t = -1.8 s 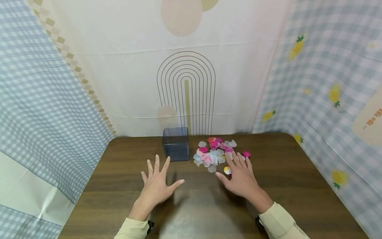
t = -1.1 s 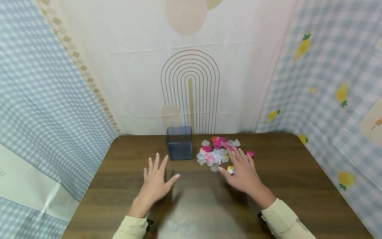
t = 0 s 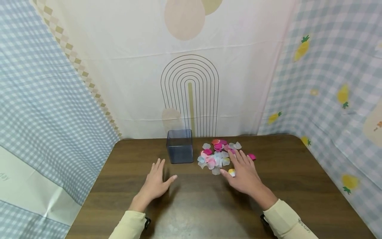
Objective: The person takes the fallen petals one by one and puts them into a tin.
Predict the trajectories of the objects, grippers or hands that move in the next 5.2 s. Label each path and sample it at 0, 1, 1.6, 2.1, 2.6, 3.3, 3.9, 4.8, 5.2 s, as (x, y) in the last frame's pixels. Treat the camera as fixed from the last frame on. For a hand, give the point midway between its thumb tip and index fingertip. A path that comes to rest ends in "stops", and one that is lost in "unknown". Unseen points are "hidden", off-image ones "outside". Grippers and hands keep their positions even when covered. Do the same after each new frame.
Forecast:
translucent dark blue square tin: (180, 147) (180, 147) (180, 146) (180, 147) (177, 154) stops
left hand: (172, 166) (177, 145) (178, 147) (178, 148) (174, 154) (173, 156) stops
right hand: (226, 160) (230, 158) (228, 158) (225, 157) (225, 154) (221, 155) (213, 158) (214, 163) (214, 162)

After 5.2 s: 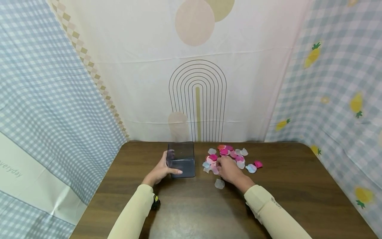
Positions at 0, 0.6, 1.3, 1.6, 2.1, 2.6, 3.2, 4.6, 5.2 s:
pink petal: (215, 168) (215, 166) (202, 150) (195, 150) (194, 151) (188, 151) (184, 152) (185, 153) (189, 163)
right hand: (219, 167) (219, 162) (206, 149) (200, 148) (198, 150) (192, 150) stops

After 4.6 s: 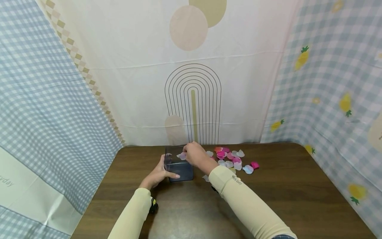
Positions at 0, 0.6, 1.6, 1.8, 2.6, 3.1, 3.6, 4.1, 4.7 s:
pink petal: (182, 156) (186, 165) stops
right hand: (186, 154) (185, 153) (191, 150) (201, 154) (223, 158) (220, 160) (220, 164) (218, 167) (222, 169)

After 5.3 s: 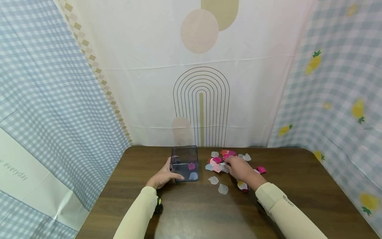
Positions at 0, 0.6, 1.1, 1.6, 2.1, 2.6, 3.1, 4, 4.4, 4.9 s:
pale blue petal: (224, 165) (224, 163) (221, 164) (223, 162) (217, 156) (207, 152) (200, 149) (201, 151) (201, 152) (191, 151)
right hand: (226, 166) (227, 164) (226, 165) (225, 163) (221, 159) (211, 154) (204, 151) (205, 154) (204, 154) (195, 152)

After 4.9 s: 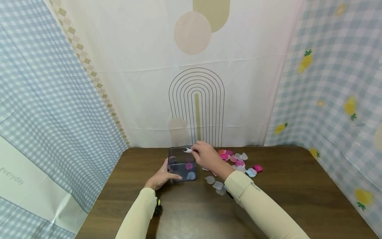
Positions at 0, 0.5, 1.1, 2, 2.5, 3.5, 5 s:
pale blue petal: (188, 151) (180, 152) (179, 156) (181, 159) (182, 159) (182, 168) (182, 168)
right hand: (192, 152) (183, 153) (183, 157) (183, 157) (183, 157) (182, 156) (230, 162)

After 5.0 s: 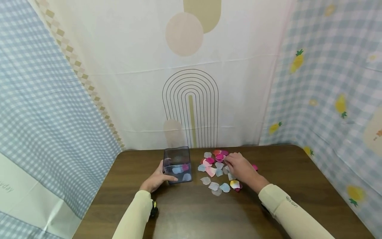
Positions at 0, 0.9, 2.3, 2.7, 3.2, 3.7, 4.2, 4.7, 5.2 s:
whitish petal: (219, 172) (219, 172) (220, 164) (218, 163) (210, 161) (200, 157) (185, 155) (180, 155) (180, 155)
right hand: (226, 162) (220, 170) (221, 165) (219, 165) (212, 163) (201, 158) (188, 155) (182, 154) (182, 155)

